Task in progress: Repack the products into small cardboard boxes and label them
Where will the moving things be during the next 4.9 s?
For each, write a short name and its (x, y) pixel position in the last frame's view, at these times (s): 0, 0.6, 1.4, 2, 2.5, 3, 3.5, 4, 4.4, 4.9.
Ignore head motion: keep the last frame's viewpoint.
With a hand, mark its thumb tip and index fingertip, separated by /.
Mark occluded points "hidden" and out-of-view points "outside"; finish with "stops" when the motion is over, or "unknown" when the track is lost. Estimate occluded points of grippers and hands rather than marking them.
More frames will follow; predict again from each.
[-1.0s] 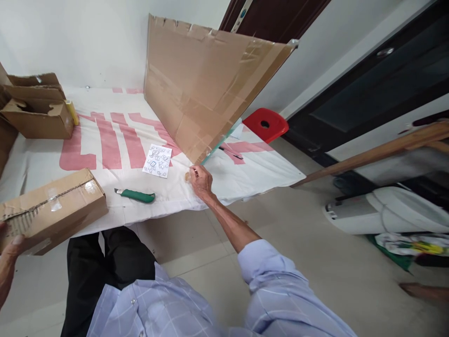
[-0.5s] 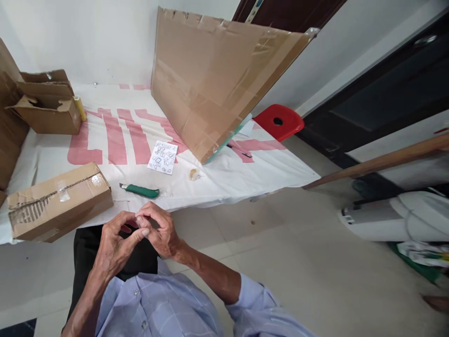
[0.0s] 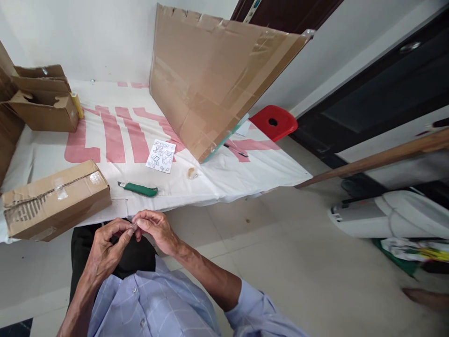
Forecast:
crumpled wad of tape: (192, 173) (192, 173) (190, 174) hidden hidden outside outside hidden hidden hidden
left hand: (135, 229)/(138, 238) (133, 227)/(134, 231) (136, 233)/(138, 236) (137, 238)/(140, 239) (150, 244)/(149, 231) (137, 298)/(138, 266) outside/(129, 315) outside/(92, 329) outside outside
right hand: (136, 222)/(132, 225) (140, 220)/(136, 226) (190, 172)/(188, 177) (189, 178)/(186, 182) (153, 220)/(145, 219) (139, 285)/(128, 293) outside/(133, 316) outside outside outside

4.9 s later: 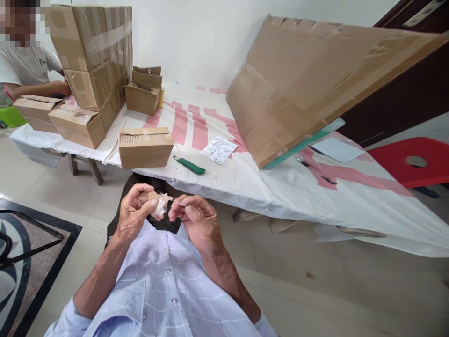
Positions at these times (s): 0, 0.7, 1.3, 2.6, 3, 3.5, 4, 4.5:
crumpled wad of tape: (161, 205) (162, 205) (161, 204) (160, 204) (162, 213) (159, 215) (156, 212) (155, 203)
left hand: (157, 201)/(153, 191) (161, 206)/(162, 206) (163, 208)/(160, 214) (160, 200)/(161, 190) (151, 208)/(164, 204) (157, 221)/(163, 206) (155, 217)/(160, 209) (152, 201)/(157, 201)
right hand: (185, 207)/(180, 209) (180, 211)/(176, 212) (168, 217)/(160, 220) (168, 213)/(165, 218) (170, 214)/(168, 221) (168, 217)/(168, 222) (172, 214)/(171, 217) (177, 203)/(174, 210)

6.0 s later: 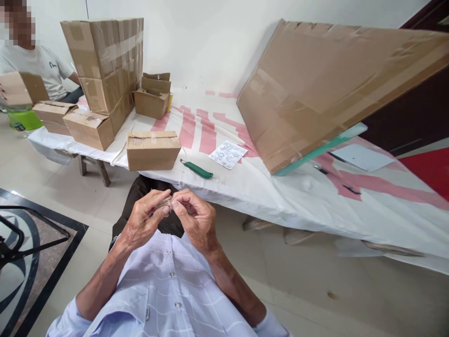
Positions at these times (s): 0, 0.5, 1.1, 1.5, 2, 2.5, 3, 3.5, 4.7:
crumpled wad of tape: (169, 202) (167, 203) (166, 201) (165, 201) (165, 201) (163, 202) (160, 195) (161, 198) (170, 196)
left hand: (170, 209)/(175, 192) (172, 206)/(174, 191) (171, 211)/(177, 192) (169, 206)/(175, 192) (168, 209)/(179, 191) (166, 203)/(169, 194) (157, 192)/(162, 189) (156, 194)/(163, 191) (170, 201)/(174, 190)
right hand: (174, 201)/(173, 209) (174, 203)/(174, 210) (169, 203)/(169, 209) (168, 206)/(170, 210) (165, 205)/(168, 211) (164, 202)/(166, 208) (169, 199)/(165, 203) (168, 200)/(167, 208) (164, 196)/(175, 200)

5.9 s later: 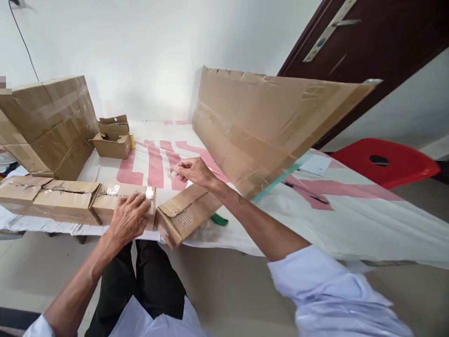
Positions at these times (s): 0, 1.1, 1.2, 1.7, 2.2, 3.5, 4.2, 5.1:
small cardboard box: (188, 213) (188, 213) (188, 213) (188, 211) (208, 210) (206, 218) (200, 221) (196, 219)
green utility knife: (218, 219) (218, 219) (218, 219) (218, 219) (218, 219) (257, 200) (219, 212) (245, 211)
crumpled wad of tape: (173, 172) (238, 195) stops
left hand: (143, 216)/(151, 205) (157, 216)/(164, 203) (164, 215)/(171, 202) (158, 213)/(165, 200) (192, 239)/(182, 204) (187, 248)/(171, 215) (181, 246)/(176, 210) (177, 248)/(171, 204)
right hand: (170, 170)/(177, 176) (242, 185)/(239, 190) (230, 180)/(224, 189) (227, 202)/(221, 203) (237, 202)/(234, 208) (266, 204)/(272, 213) (221, 212)/(218, 212) (249, 214)/(244, 209)

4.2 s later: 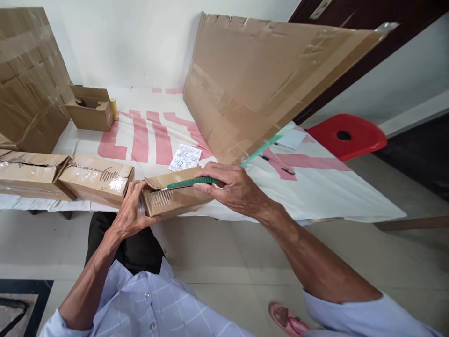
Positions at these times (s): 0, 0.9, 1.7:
green utility knife: (193, 183) (218, 182) (221, 187)
left hand: (156, 217)/(152, 184) (153, 218)/(148, 178) (156, 220)/(147, 175)
right hand: (194, 182)/(192, 183) (221, 184)/(217, 180) (198, 229)/(204, 228)

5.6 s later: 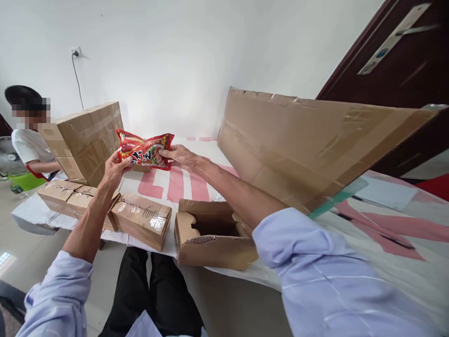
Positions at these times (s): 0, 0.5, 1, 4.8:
red snack packet: (145, 151) (143, 168) (142, 170) hidden
left hand: (134, 158)/(129, 153) (140, 201)/(142, 194) (144, 205)/(145, 203) unknown
right hand: (154, 151)/(155, 154) (146, 172)/(151, 171) (159, 158)/(161, 160) (266, 186)/(267, 194)

